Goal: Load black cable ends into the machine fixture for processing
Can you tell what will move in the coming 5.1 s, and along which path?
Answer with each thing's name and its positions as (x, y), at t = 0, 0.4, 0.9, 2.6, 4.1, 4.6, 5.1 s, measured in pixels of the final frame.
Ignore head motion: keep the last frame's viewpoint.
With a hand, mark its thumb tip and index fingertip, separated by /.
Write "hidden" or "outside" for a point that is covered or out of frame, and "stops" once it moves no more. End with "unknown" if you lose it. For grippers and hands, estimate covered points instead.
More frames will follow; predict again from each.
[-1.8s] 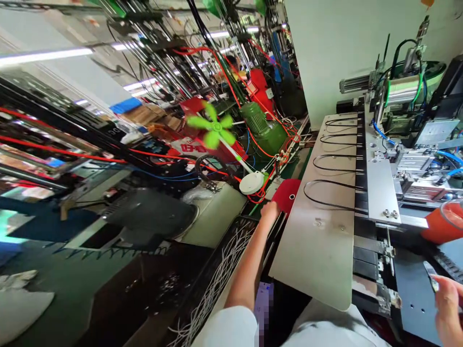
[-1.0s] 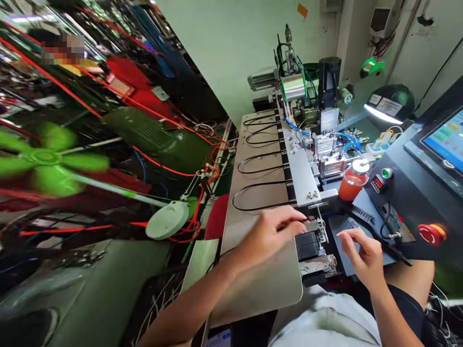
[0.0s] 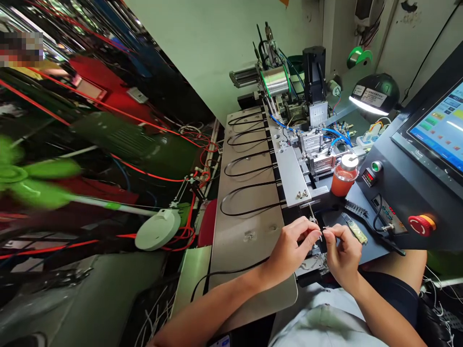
black cable: (211, 274) (213, 273) (214, 272) (216, 258) hidden (222, 249) (225, 252)
left hand: (321, 231)/(320, 240) (305, 220)/(309, 230) (307, 220)/(309, 230) (304, 227)/(303, 228) unknown
right hand: (326, 234)/(324, 240) (338, 224)/(335, 230) (338, 224)/(335, 231) (330, 226)/(319, 222) (346, 228)/(341, 232) (329, 235)/(326, 238) (328, 233)/(326, 241)

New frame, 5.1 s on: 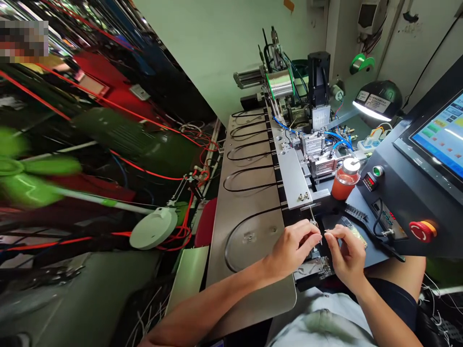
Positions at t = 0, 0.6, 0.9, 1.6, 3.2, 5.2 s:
black cable: (225, 253) (213, 247) (215, 247) (211, 246) (210, 244) (218, 213)
left hand: (320, 235)/(319, 245) (307, 225)/(306, 237) (307, 225)/(307, 236) (309, 227)/(312, 226) (303, 230)/(303, 232) (174, 238)/(181, 236)
right hand: (329, 236)/(327, 244) (337, 229)/(337, 238) (334, 228)/(334, 237) (319, 219)/(322, 231) (329, 231)/(320, 230) (343, 243)/(341, 236)

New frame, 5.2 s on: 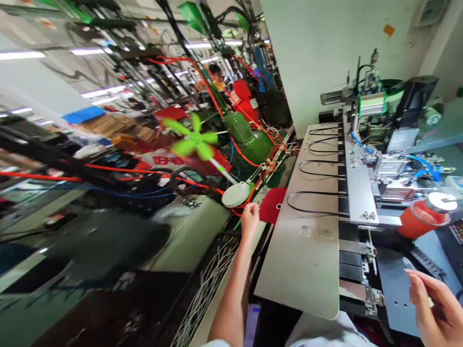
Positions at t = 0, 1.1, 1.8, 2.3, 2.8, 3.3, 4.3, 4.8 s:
black cable: hidden (285, 239) (279, 237) (279, 236) (285, 231) (285, 225) (314, 223) (314, 216)
left hand: (256, 204)/(258, 205) (383, 258)/(380, 269) (365, 240)/(364, 253) (365, 241)/(363, 253) (366, 246)/(371, 246) (360, 245)/(362, 246) (323, 226)/(322, 231) unknown
right hand: (408, 280)/(404, 271) (390, 265)/(389, 274) (399, 260)/(397, 274) (384, 245)/(383, 258) (377, 241)/(379, 255) (385, 251)/(376, 248) (426, 282)/(420, 275) (427, 277)/(414, 275)

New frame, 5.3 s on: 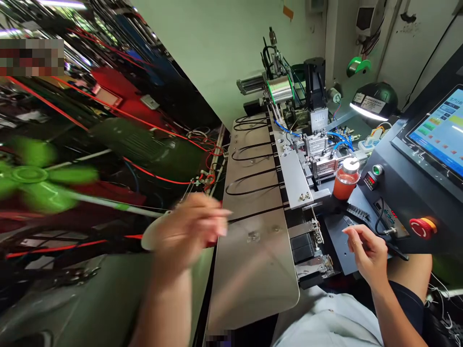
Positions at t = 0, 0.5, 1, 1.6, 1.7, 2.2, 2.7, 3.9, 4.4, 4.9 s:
black cable: (231, 221) (226, 242) (230, 241) (223, 241) (222, 241) (222, 240) (218, 236) (219, 240) (226, 215) (226, 215)
left hand: (250, 224)/(262, 223) (320, 231)/(322, 237) (319, 233)/(320, 242) (307, 222)/(309, 235) (307, 223)/(309, 235) (309, 224)/(311, 233) (310, 226)/(314, 225) (305, 231)/(304, 232) (182, 219)/(195, 217) (208, 254)/(208, 259)
right hand: (350, 233)/(343, 237) (332, 233)/(330, 240) (330, 235)/(327, 242) (338, 225)/(335, 231) (339, 225)/(335, 231) (328, 221)/(327, 230) (319, 219)/(323, 230) (334, 226)/(325, 222) unknown

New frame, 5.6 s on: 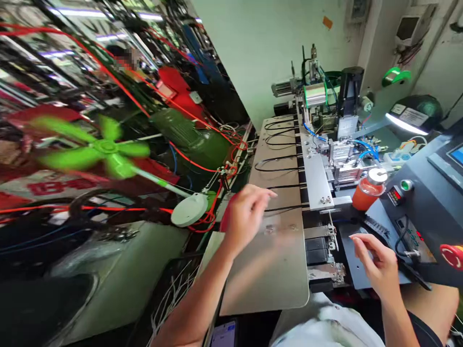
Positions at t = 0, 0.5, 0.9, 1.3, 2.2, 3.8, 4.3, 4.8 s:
black cable: hidden (248, 230) (242, 240) (241, 239) (241, 240) (267, 220) (263, 217) (255, 211)
left hand: (262, 198)/(269, 200) (338, 242)/(337, 250) (340, 236)/(336, 245) (328, 227)/(328, 236) (329, 227)/(329, 236) (265, 221)/(262, 232) unknown
right hand: (356, 243)/(351, 242) (344, 245)/(344, 256) (342, 238)/(341, 249) (354, 231)/(351, 241) (337, 223)/(341, 235) (365, 239)/(357, 238) (359, 236)/(350, 242) (357, 239)/(349, 245)

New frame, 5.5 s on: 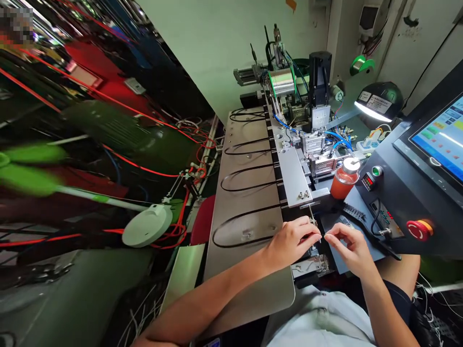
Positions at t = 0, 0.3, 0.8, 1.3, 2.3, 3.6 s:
black cable: (213, 238) (227, 248) (217, 245) (216, 244) (209, 238) (216, 211)
left hand: (320, 235)/(320, 241) (322, 233)/(322, 243) (308, 223)/(309, 236) (308, 223)/(310, 235) (306, 229)/(312, 227) outside
right hand: (326, 236)/(326, 244) (327, 236)/(325, 244) (335, 226)/(336, 238) (328, 223)/(327, 233) (322, 218)/(324, 230) unknown

